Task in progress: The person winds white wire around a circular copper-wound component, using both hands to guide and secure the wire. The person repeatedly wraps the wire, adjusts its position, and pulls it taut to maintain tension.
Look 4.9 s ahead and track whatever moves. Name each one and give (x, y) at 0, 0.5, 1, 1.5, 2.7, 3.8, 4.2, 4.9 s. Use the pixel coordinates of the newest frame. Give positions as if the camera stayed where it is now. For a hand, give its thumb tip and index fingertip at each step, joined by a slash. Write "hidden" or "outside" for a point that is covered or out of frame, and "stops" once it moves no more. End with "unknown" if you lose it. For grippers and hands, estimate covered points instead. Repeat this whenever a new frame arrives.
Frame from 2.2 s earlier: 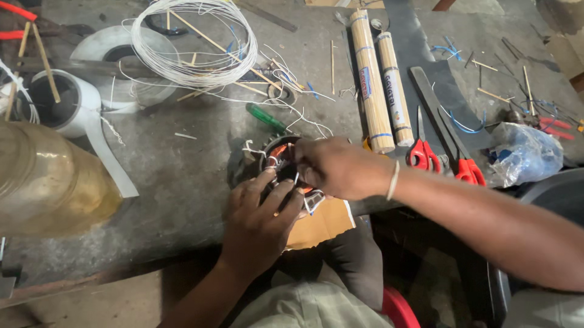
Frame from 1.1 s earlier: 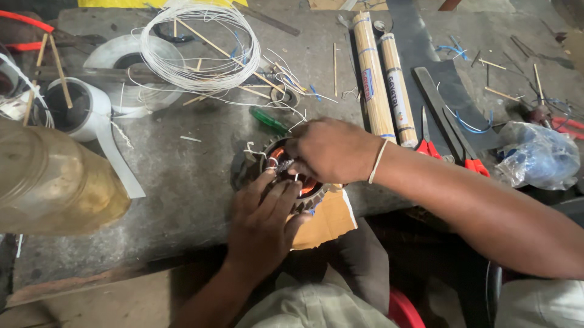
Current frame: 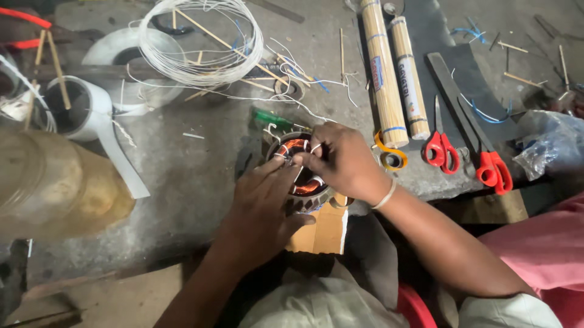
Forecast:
white binding wire: (313, 150) (317, 223) (315, 195) (315, 202) (325, 147) (304, 177) (293, 161) (312, 190)
left hand: (310, 221)/(298, 167) (301, 210)/(303, 181) (303, 206)/(303, 183) (301, 205)/(303, 185) (299, 206)/(303, 183) (307, 210)/(303, 187) (313, 221)/(301, 183) (305, 214)/(304, 187)
right hand: (296, 160)/(320, 154) (344, 267)/(335, 255) (328, 181)/(323, 175) (323, 183)/(330, 176) (370, 110)/(369, 96) (292, 176)/(301, 160) (293, 172)/(301, 158) (293, 171)/(295, 163)

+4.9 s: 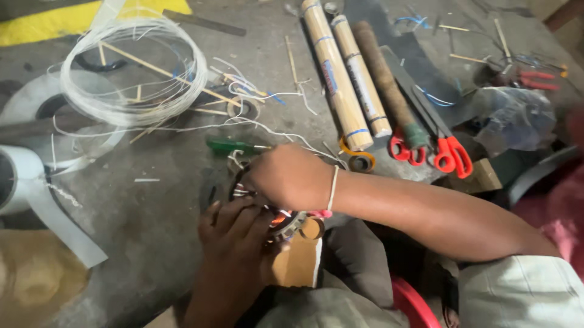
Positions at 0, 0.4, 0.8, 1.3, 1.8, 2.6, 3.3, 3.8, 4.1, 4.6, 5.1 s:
white binding wire: (285, 213) (268, 205) (276, 184) (294, 250) (288, 228) (291, 229) (286, 186) (284, 203) (285, 214) (283, 212) (282, 210)
torn brown cardboard piece: (297, 258) (297, 258) (297, 258) (297, 258) (297, 258) (297, 258) (297, 258) (297, 258) (297, 258) (297, 258) (288, 266)
right hand: (262, 198)/(262, 188) (262, 197)/(260, 193) (271, 204)/(289, 190) (326, 292)/(318, 283) (299, 220)/(290, 211) (301, 210)/(289, 189) (311, 152)/(306, 140) (286, 191)/(283, 190) (267, 191)/(262, 187) (263, 195)/(263, 184) (267, 197)/(265, 178)

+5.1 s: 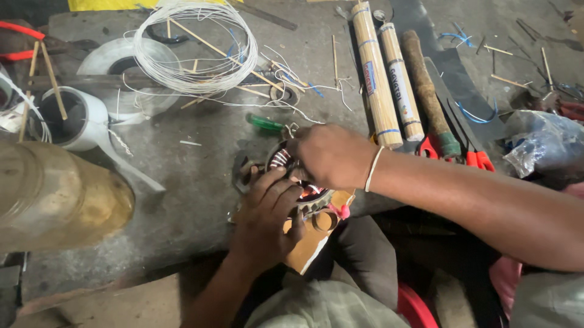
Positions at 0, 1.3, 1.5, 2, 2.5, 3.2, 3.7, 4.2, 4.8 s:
white binding wire: (308, 189) (310, 182) (309, 188) (299, 150) (329, 185) (317, 240) (303, 213) stops
torn brown cardboard piece: (308, 239) (298, 228) stops
left hand: (299, 213)/(298, 189) (300, 194)/(276, 113) (301, 201)/(272, 117) (332, 210)/(296, 169) (322, 208)/(305, 181) (314, 215)/(301, 187) (302, 216)/(297, 192) (300, 215)/(297, 192) (298, 213)/(297, 190)
right hand: (297, 174)/(298, 158) (286, 165)/(290, 154) (288, 159)/(293, 154) (290, 160)/(309, 148) (346, 215)/(354, 211) (338, 306)/(333, 293) (360, 267)/(351, 260) (305, 184)/(315, 185) (311, 180)/(311, 178)

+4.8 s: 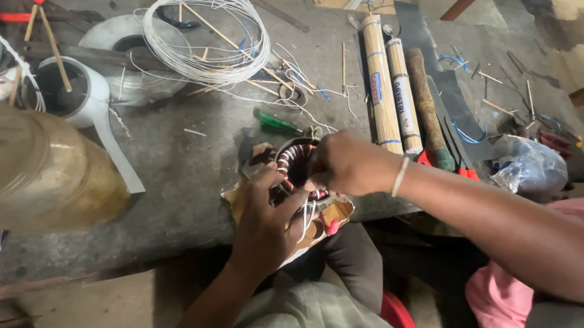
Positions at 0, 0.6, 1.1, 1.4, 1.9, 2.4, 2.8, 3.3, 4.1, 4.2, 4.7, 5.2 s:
white binding wire: (308, 213) (309, 216) (308, 215) (309, 204) (322, 165) (310, 196) (305, 187) (305, 184) (303, 171) (299, 173) (311, 190) (314, 183)
left hand: (302, 213)/(306, 190) (308, 218)/(306, 190) (304, 214)/(304, 189) (305, 215)/(304, 188) (312, 217)/(304, 189) (310, 216)/(303, 189) (313, 216)/(304, 188) (311, 215)/(303, 187) (303, 209)/(306, 185) (297, 208)/(304, 185) (303, 218)/(312, 189) (301, 189)/(272, 113)
right hand: (318, 181)/(317, 179) (332, 196)/(331, 172) (326, 189)/(321, 184) (339, 177)/(319, 173) (361, 152)/(349, 143) (310, 176)/(308, 175) (309, 175)/(307, 174) (302, 175)/(307, 161) (292, 171)/(309, 163) (292, 173)/(307, 163) (289, 172)/(294, 163) (298, 169)/(291, 157)

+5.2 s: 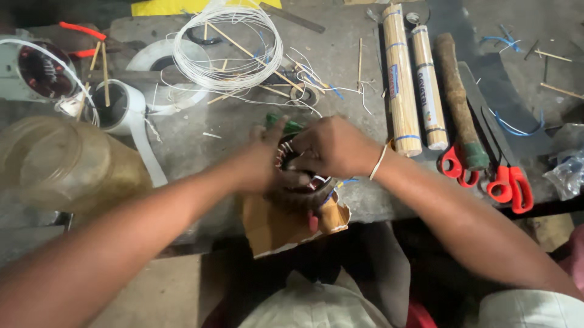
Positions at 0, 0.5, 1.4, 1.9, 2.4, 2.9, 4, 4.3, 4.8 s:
white binding wire: (316, 180) (314, 174) (312, 162) (315, 196) (296, 230) (315, 212) (329, 151) (313, 179) (308, 174)
left hand: (305, 186)/(279, 114) (298, 204)/(281, 133) (300, 208)/(297, 178) (305, 206)/(304, 179) stops
right hand: (299, 167)/(293, 155) (299, 172)/(300, 162) (305, 165)/(326, 158) (325, 217)/(325, 216) (349, 253)/(353, 238) (322, 179)/(333, 171) (375, 117)/(372, 102) (325, 171)/(317, 170) (305, 170)/(316, 155)

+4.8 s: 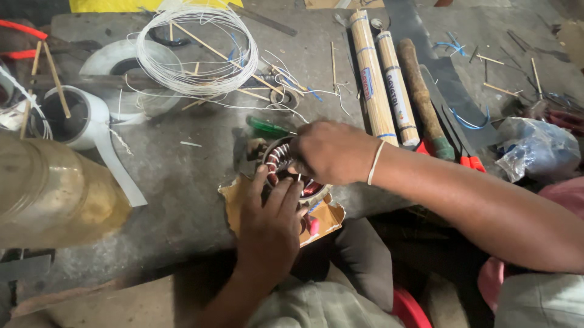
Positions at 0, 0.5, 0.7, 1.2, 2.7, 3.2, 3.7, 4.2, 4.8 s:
copper-wound motor stator: (294, 171) (287, 174) (291, 179) (275, 188) (283, 184) stops
white binding wire: (299, 178) (289, 170) (300, 172) (288, 182) (309, 201) (301, 208) (291, 217) (319, 270) (296, 233)
torn brown cardboard piece: (280, 212) (284, 213) (277, 209) (266, 215) (256, 220) stops
left hand: (301, 213)/(296, 183) (281, 220)/(290, 188) (296, 228)/(296, 196) (269, 238)/(276, 206) (294, 226)/(284, 203) (288, 226)/(283, 204) (287, 229)/(285, 202) (291, 230)/(285, 218) (293, 225)/(288, 210)
right hand: (297, 174)/(306, 158) (283, 173)/(302, 162) (290, 184)/(311, 171) (279, 191)/(290, 178) (314, 229)/(318, 225) (305, 234)/(303, 231) (303, 241)/(298, 232) (364, 297)/(370, 277) (304, 206)/(306, 199)

